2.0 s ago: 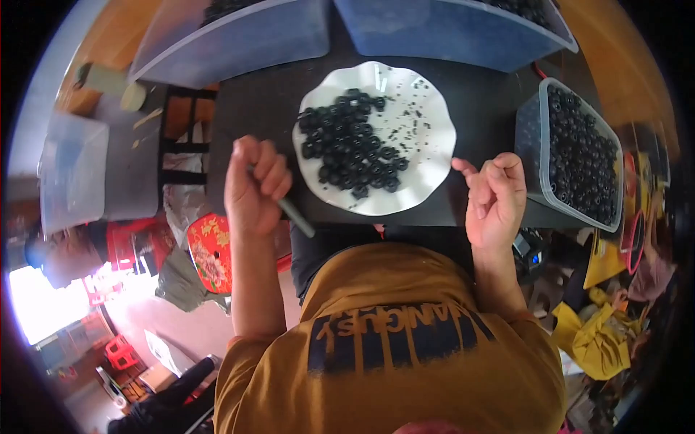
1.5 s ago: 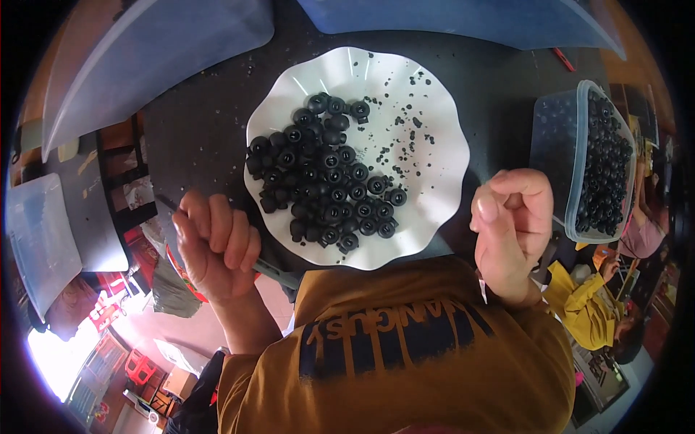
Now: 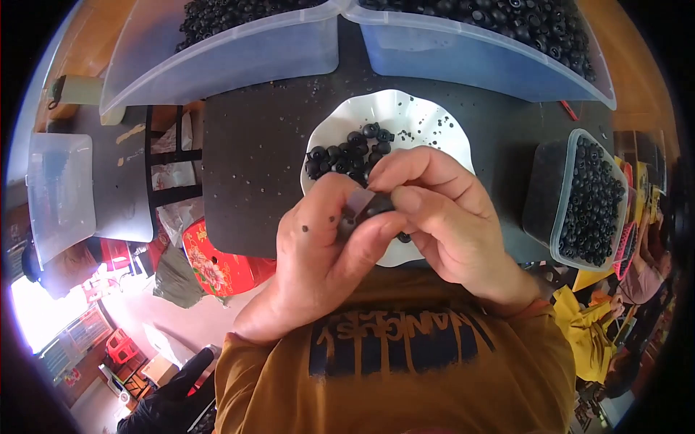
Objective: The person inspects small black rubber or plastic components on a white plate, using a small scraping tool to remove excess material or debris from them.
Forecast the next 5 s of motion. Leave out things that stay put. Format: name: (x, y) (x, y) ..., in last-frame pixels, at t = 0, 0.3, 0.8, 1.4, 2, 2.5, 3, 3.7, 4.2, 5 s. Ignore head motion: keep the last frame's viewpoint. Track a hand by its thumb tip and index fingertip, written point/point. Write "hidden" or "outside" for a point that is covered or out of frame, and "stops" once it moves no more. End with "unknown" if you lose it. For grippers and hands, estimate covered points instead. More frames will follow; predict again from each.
small scraping knife: (354, 208) (369, 232) (378, 239) (379, 246) (382, 254) (359, 264) (314, 255) (313, 260) (348, 254) (371, 262)
round black component: (379, 206) (385, 233) (399, 241) (396, 247) (393, 248) (196, 1) hidden hidden hidden hidden
round black component: hidden hidden hidden hidden hidden hidden (412, 209) (404, 214) (377, 259) (400, 264)
left hand: (393, 220)/(366, 215) (403, 242)/(374, 229) (421, 263)/(380, 233) (424, 269)/(370, 238) (423, 269)/(369, 243) (376, 297)/(358, 275) (317, 266)/(327, 270) (326, 269)/(330, 276) (390, 277)/(369, 251) (408, 297)/(375, 258)
right hand: (404, 197)/(379, 185) (414, 223)/(389, 218) (423, 224)/(400, 225) (419, 229)/(406, 233) (420, 235)/(407, 240) outside/(278, 23) (415, 213)/(422, 205) (408, 211)/(407, 206) (396, 257)/(366, 245) (415, 265)/(382, 256)

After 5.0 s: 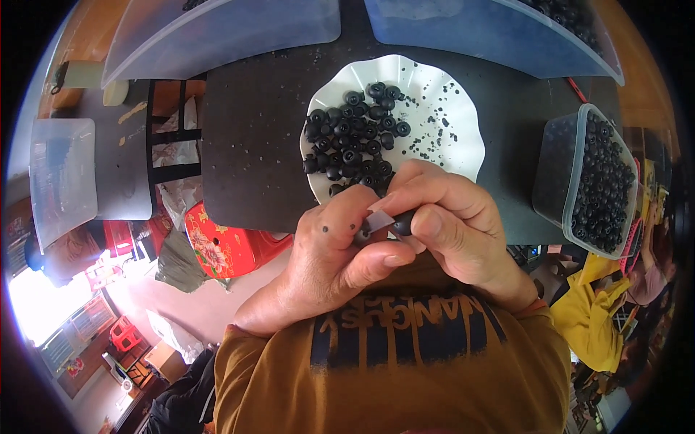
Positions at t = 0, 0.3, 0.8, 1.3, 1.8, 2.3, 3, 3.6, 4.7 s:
small scraping knife: (371, 225) (379, 224) (381, 225) (379, 229) (379, 235) (378, 252) (342, 249) (356, 249) (376, 236)
round black component: (403, 224) (403, 226) (394, 229) (392, 234) (385, 239) (373, 245) hidden hidden hidden
round black component: hidden hidden hidden hidden hidden hidden hidden (433, 159) (393, 234)
left hand: (412, 263)/(377, 223) (426, 261)/(382, 221) (423, 261)/(377, 221) (418, 262)/(373, 222) (415, 262)/(363, 228) (408, 267)/(354, 243) (360, 266)/(344, 263) (376, 263)/(358, 264) (418, 261)/(368, 227)
right hand: (420, 225)/(383, 215) (431, 217)/(402, 203) (420, 221)/(395, 214) (423, 219)/(395, 219) (410, 223)/(386, 233) (394, 230)/(378, 233) (406, 128)/(403, 101) (432, 167)/(435, 157) (414, 211)/(399, 228)

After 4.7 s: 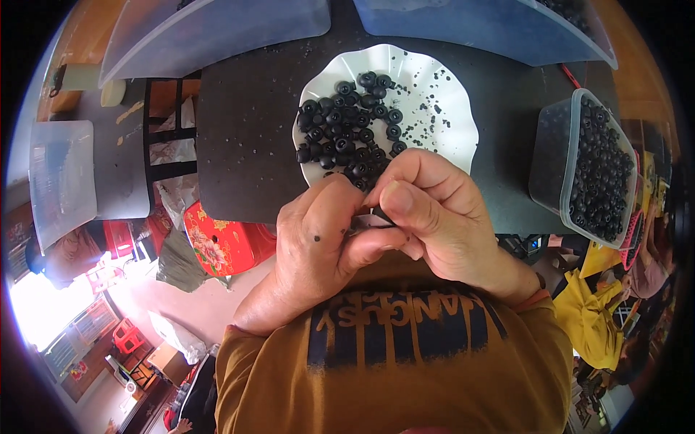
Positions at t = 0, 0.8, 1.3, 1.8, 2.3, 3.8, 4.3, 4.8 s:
small scraping knife: (366, 221) (372, 238) (290, 232) (239, 223) (270, 203) (302, 215) (336, 232) (341, 231)
round black component: (381, 216) (372, 228) (341, 202) (293, 162) (293, 217) hidden hidden hidden
round black component: (368, 79) (368, 79) hidden hidden hidden (360, 207) (356, 231) (353, 233)
left hand: (410, 246)/(359, 213) (403, 251)/(348, 228) (310, 248)/(314, 242) (255, 234)/(270, 233) (288, 214)/(306, 211) (299, 231)/(332, 221) (379, 264)/(343, 220) (387, 264)/(339, 223)
right hand: (401, 191)/(388, 210) (394, 208)/(387, 219) unknown

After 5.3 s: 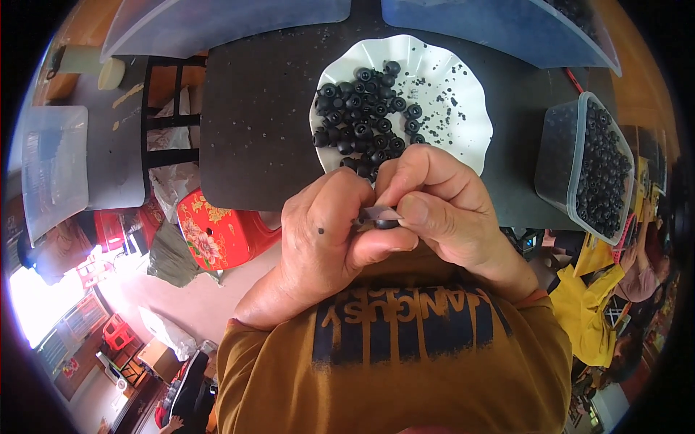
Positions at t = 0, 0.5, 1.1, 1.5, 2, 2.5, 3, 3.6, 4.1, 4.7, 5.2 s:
small scraping knife: (372, 216) (383, 223) (366, 234) (333, 240) (361, 234) (336, 230) (347, 224) (365, 228) (368, 227) (375, 237) (341, 236)
round black component: (386, 220) (394, 228) (396, 202) hidden hidden hidden hidden hidden hidden hidden hidden
round black component: (388, 80) (388, 80) (388, 80) (388, 80) (391, 77) (410, 104) (394, 220) (394, 229) (385, 229) (378, 229) hidden
left hand: (420, 252)/(364, 208) (429, 249)/(368, 213) (416, 277)/(353, 230) (358, 279)/(337, 243) (386, 258)/(359, 237) (358, 251)/(343, 237) (373, 242)/(363, 231) (406, 266)/(372, 221) (412, 262)/(362, 216) (417, 263)/(356, 226) (359, 260)/(348, 243)
right hand: (406, 205)/(388, 204) (420, 210)/(405, 214) (425, 187)/(405, 192) unknown

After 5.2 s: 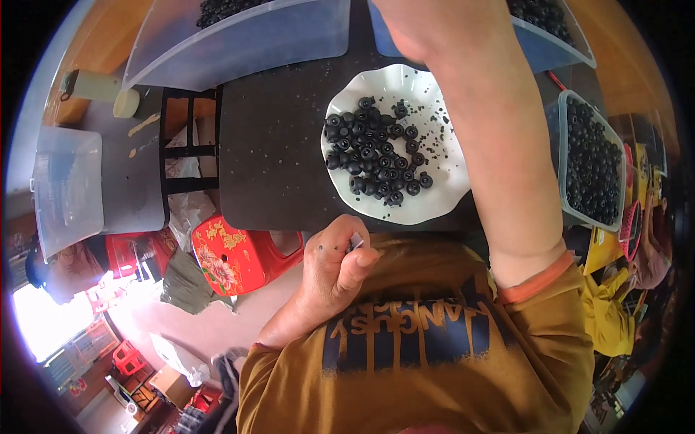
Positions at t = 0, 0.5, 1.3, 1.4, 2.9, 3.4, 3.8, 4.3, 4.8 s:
small scraping knife: (355, 242) (352, 228) (364, 231) (362, 230) (378, 234) (382, 234) (384, 233) (388, 234) (341, 231)
round black component: (412, 131) (412, 129) (427, 138) (429, 137) (392, 239) (391, 233) (391, 234) (390, 223) (344, 57)
left hand: (372, 259)/(361, 250) (361, 236)/(357, 243) (378, 240)/(369, 244) (376, 240)/(368, 243) (420, 271)/(371, 229) (421, 263)/(372, 229) (422, 260)/(373, 228) (424, 254)/(368, 230) (362, 247)/(343, 237)
right hand: outside (413, 134)/(418, 127) (426, 148)/(420, 132) (428, 149)/(420, 132) (407, 221)/(390, 222) (404, 214)/(389, 217) (406, 216)/(401, 223) (415, 206)/(407, 219) (362, 28)/(353, 49)

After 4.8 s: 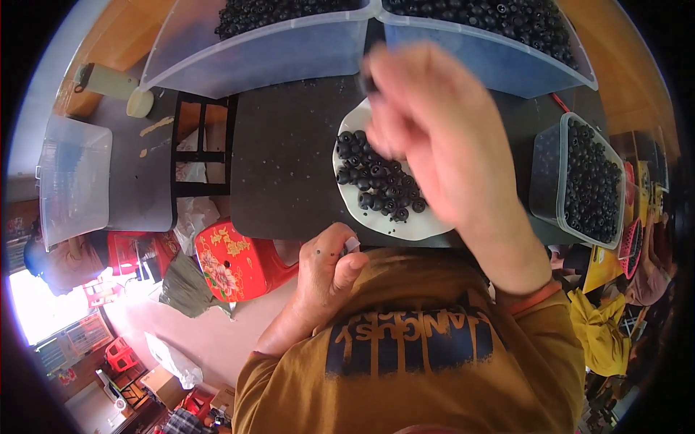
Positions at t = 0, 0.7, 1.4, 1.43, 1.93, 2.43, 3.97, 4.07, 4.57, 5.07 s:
small scraping knife: (350, 245) (388, 244) (371, 244) (374, 243) (402, 236) (397, 239) (367, 254) (373, 253) (382, 253) (369, 249)
round black component: (400, 124) (399, 125) (435, 199) (434, 203) (420, 230) (408, 238) hidden hidden hidden hidden
left hand: (370, 262)/(351, 251) (407, 257)/(384, 249) (374, 261)/(376, 249) (381, 261)/(378, 248) (428, 262)/(394, 234) (427, 267)/(387, 231) (382, 269)/(365, 265) (388, 265)/(370, 261) (401, 263)/(380, 261) (388, 262)/(369, 256)
right hand: (386, 57)/(376, 75) (415, 138)/(408, 122) (444, 209)/(425, 188) (444, 215)/(424, 192) (430, 239)/(409, 218) (424, 239)/(404, 229) (358, 67)/(363, 62) (392, 112)/(391, 104) (404, 135)/(399, 128) (410, 155)/(408, 143)

